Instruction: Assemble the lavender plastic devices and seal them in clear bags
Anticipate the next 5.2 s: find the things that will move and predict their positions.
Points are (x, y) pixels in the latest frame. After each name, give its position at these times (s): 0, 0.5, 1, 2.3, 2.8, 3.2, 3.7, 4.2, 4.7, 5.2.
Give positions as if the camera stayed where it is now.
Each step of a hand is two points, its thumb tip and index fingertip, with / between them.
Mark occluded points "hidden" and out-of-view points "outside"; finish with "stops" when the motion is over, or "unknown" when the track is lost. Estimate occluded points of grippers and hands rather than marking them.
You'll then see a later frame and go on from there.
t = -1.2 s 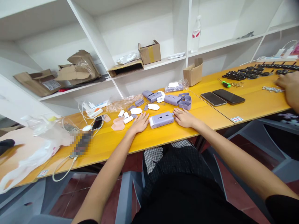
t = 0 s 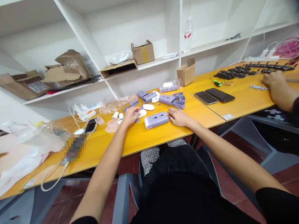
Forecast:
white oval cover: (142, 113) (160, 113) (161, 112) (161, 114) (161, 115) (162, 115) (161, 114) stops
left hand: (140, 114)/(141, 110) (158, 110)/(155, 107) (156, 123)/(154, 107) (158, 125)/(158, 112) (158, 125)/(158, 112) (158, 126)/(158, 112) (159, 123)/(157, 113) (160, 121)/(159, 115) (160, 118)/(159, 114) (159, 119)/(157, 113)
right hand: (170, 117)/(167, 114) (169, 111)/(164, 107) (165, 114)/(163, 110) (166, 116)/(162, 112) (166, 118)/(162, 113) (166, 117)/(163, 106) (165, 117)/(162, 112) (164, 116)/(162, 113) (165, 115)/(163, 111) (171, 116)/(165, 113)

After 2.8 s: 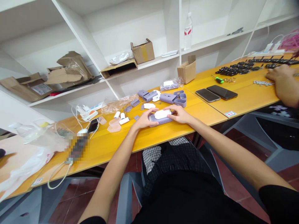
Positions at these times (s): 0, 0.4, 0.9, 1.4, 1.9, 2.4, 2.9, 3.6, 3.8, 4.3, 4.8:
left hand: (159, 124)/(159, 110) (159, 124)/(159, 111) (160, 122)/(158, 111) (161, 119)/(160, 114) (161, 117)/(160, 113) (160, 117)/(158, 112) (161, 121)/(159, 112) stops
right hand: (167, 116)/(162, 111) (167, 116)/(163, 105) (166, 115)/(163, 111) (165, 114)/(163, 111) (165, 114)/(164, 109) (172, 114)/(166, 111) (170, 116)/(165, 113) (169, 116)/(165, 113) (168, 117)/(165, 114) (167, 115)/(167, 114) (167, 117)/(168, 116)

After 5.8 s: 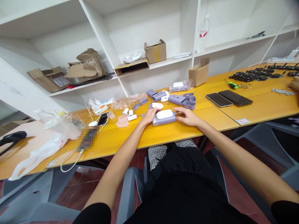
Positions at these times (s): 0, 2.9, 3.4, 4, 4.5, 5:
small lavender plastic clip: (143, 116) (143, 116) (143, 116) (149, 110) (156, 111) (157, 109)
right hand: (176, 118)/(171, 110) (178, 117)/(176, 113) (178, 110)/(174, 110) (171, 108)/(167, 108) (176, 98)/(176, 97) (176, 95)/(179, 95)

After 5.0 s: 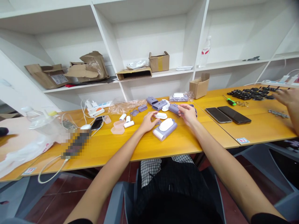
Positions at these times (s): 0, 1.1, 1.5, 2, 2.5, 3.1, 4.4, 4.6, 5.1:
metal coil spring: (180, 110) (175, 112) (172, 112) (172, 113) (171, 113) (173, 112) (170, 118) stops
left hand: (159, 119)/(159, 113) (157, 125)/(159, 121) (161, 125)/(161, 119) (161, 123)/(159, 119) (162, 125)/(159, 120) stops
right hand: (177, 106)/(180, 106) (172, 109)/(174, 110) (168, 113)/(171, 112) (167, 113)/(171, 112) (167, 113)/(171, 112) (168, 113)/(171, 111) (164, 123)/(163, 119) stops

